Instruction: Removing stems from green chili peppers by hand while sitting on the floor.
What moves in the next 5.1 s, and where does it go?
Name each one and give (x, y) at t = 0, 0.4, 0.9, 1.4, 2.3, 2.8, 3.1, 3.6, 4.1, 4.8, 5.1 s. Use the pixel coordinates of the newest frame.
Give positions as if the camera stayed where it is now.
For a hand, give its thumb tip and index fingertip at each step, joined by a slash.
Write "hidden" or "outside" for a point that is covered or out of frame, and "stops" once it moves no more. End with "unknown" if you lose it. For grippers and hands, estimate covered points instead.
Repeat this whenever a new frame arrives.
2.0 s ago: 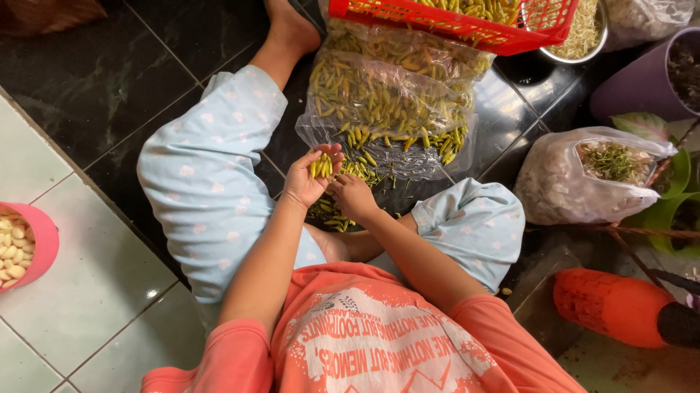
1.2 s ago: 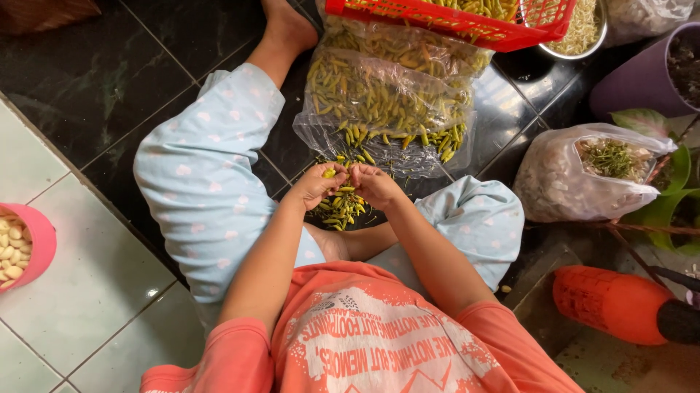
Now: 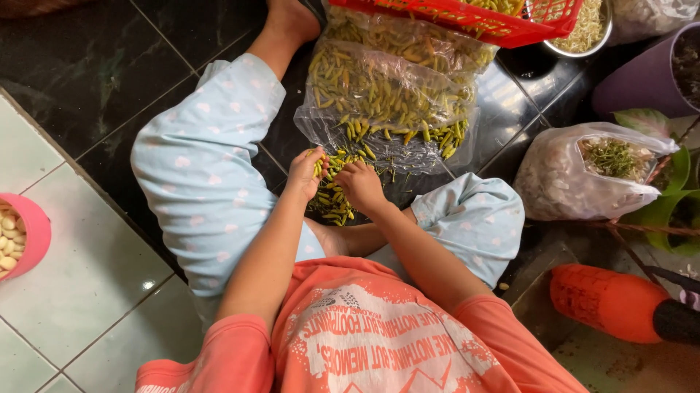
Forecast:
handful of green chili peppers: (319, 168) (313, 165) (326, 173) (326, 175) (323, 172) (358, 115) hidden hidden hidden hidden hidden
left hand: (321, 145)/(322, 152) (322, 148)/(318, 148) (343, 166)/(341, 167) (338, 160)/(336, 159) (333, 157)/(330, 161) (358, 92)/(356, 95) outside (310, 163)/(310, 166) (342, 161)/(341, 161) (334, 179)/(324, 180) (328, 178)/(336, 172)
right hand: (332, 180)/(339, 180) (337, 172)/(339, 169) (347, 169)/(350, 176) (363, 154)/(363, 153) (344, 168)/(346, 169) (358, 170)/(357, 165) (364, 163)/(362, 157) (344, 169)/(348, 165) (345, 164)/(348, 165) (343, 180)/(342, 177) (342, 165)/(342, 164)

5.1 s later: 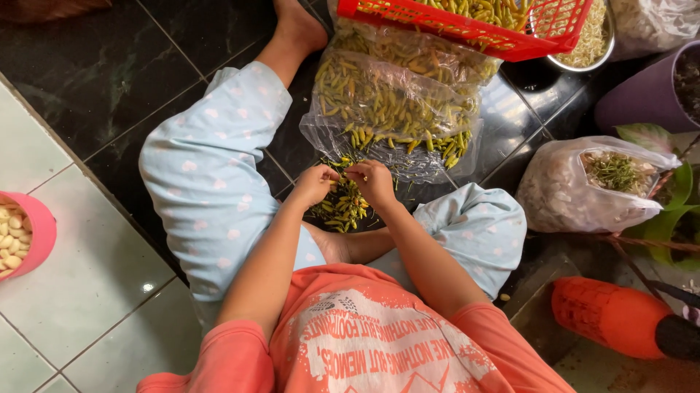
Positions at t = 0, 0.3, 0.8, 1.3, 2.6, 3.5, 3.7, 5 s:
left hand: (331, 184)/(339, 178) (337, 189)/(333, 177) (348, 175)/(348, 170) (342, 168)/(347, 160) (336, 156)/(337, 161) (354, 176)/(350, 171) (343, 179)/(344, 174) (355, 174)/(346, 174)
right hand: (345, 171)/(346, 171) (354, 164)/(354, 163) (350, 167)/(351, 169) (367, 169)/(367, 158) (354, 198)/(357, 195) (353, 167)/(355, 170) stops

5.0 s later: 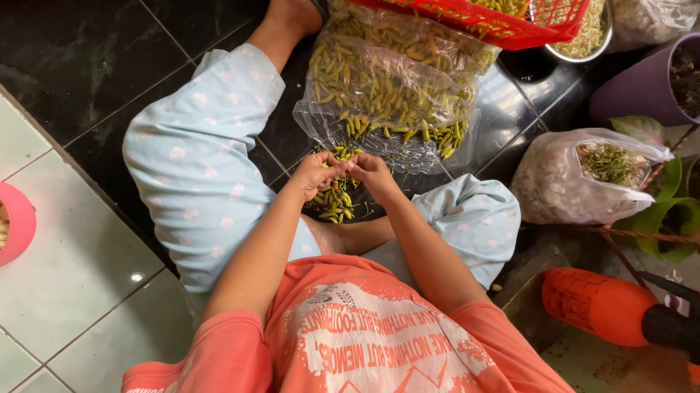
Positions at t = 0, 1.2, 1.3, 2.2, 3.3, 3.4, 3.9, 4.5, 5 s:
handful of green chili peppers: (326, 170) (302, 154) (301, 154) (285, 154) (318, 177) (322, 178) (328, 177) (323, 180) (329, 187)
small pile of green chilies and stems: (334, 192) (343, 164) (346, 161) (338, 175) stops
left hand: (348, 167)/(339, 167) (291, 132)/(302, 135) (290, 132)/(301, 135) (274, 129)/(279, 131) (333, 168)/(331, 169) (339, 170)/(337, 171) (344, 178)/(343, 172) (325, 166)/(328, 166) (343, 171)/(341, 172)
right hand: (346, 164)/(346, 167) (317, 199)/(317, 196) (325, 182)/(322, 176) (325, 219)/(316, 220) (336, 176)/(337, 171) (342, 171)/(341, 167) (342, 170)/(344, 171) (358, 188)/(363, 186) (347, 179)/(347, 177)

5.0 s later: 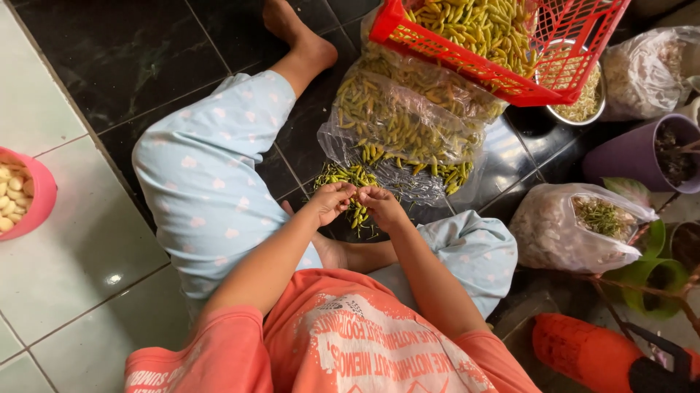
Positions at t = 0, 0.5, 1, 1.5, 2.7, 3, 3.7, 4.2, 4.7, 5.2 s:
handful of green chili peppers: (340, 200) (331, 197) (333, 198) (324, 190) (338, 196) (339, 193) (334, 192) (335, 198) stops
left hand: (356, 186)/(354, 187) (333, 178)/(338, 180) (338, 177)/(340, 186) (315, 166)/(326, 181) (353, 185)/(351, 186) (345, 177)/(352, 182) (354, 185)/(348, 182) (349, 188)/(343, 186) (336, 181)/(343, 181) (341, 181)/(345, 180)
right hand: (359, 194)/(359, 193) (368, 193)/(375, 193) (349, 189)/(351, 191) (356, 201)/(361, 198) (369, 176)/(359, 183) (374, 188)/(376, 184) (353, 186)/(355, 183) (355, 180)/(360, 185) (356, 182)/(357, 172) (353, 182)/(356, 182)

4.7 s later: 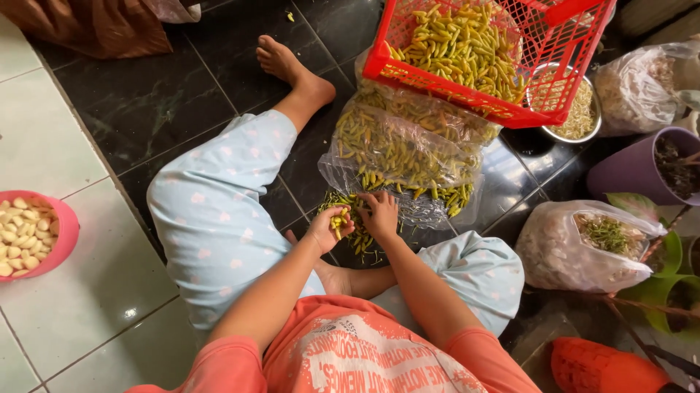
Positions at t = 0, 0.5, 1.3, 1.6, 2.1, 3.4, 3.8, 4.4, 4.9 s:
left hand: (340, 206)/(347, 205) (345, 205)/(349, 204) (350, 204)/(354, 201) (331, 193)/(342, 202) (355, 213)/(352, 209) (358, 220)/(353, 214) (348, 209)/(347, 209) (429, 110)/(430, 103) (326, 210)/(329, 210)
right hand: (359, 206)/(360, 195) (356, 206)/(358, 206) (376, 206)/(368, 199) (363, 217)/(366, 214) (358, 211)/(359, 207) (358, 211)/(360, 213) (379, 194)/(379, 191) (375, 206)/(371, 201) (345, 221)/(351, 218)

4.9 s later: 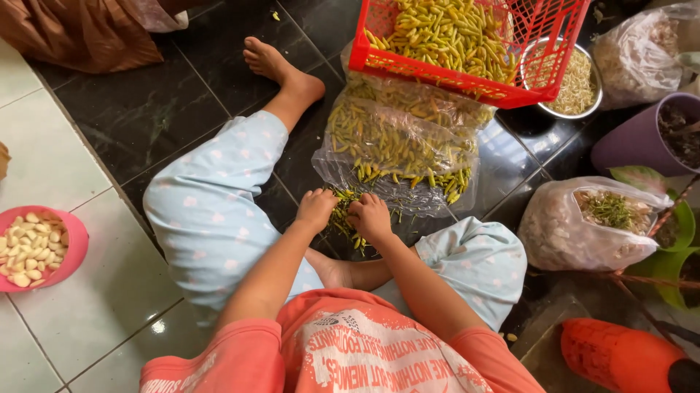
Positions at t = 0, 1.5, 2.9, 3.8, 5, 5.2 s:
handful of green chili peppers: hidden (325, 209) (333, 206) stops
left hand: (328, 207)/(331, 207) (330, 196)/(329, 198) (342, 196)/(341, 196) (347, 206)/(348, 198) stops
right hand: (347, 217)/(353, 214) (348, 206)/(343, 201) (344, 196)/(345, 198) (357, 190)/(349, 189) (347, 204)/(350, 203) (346, 202)/(347, 202)

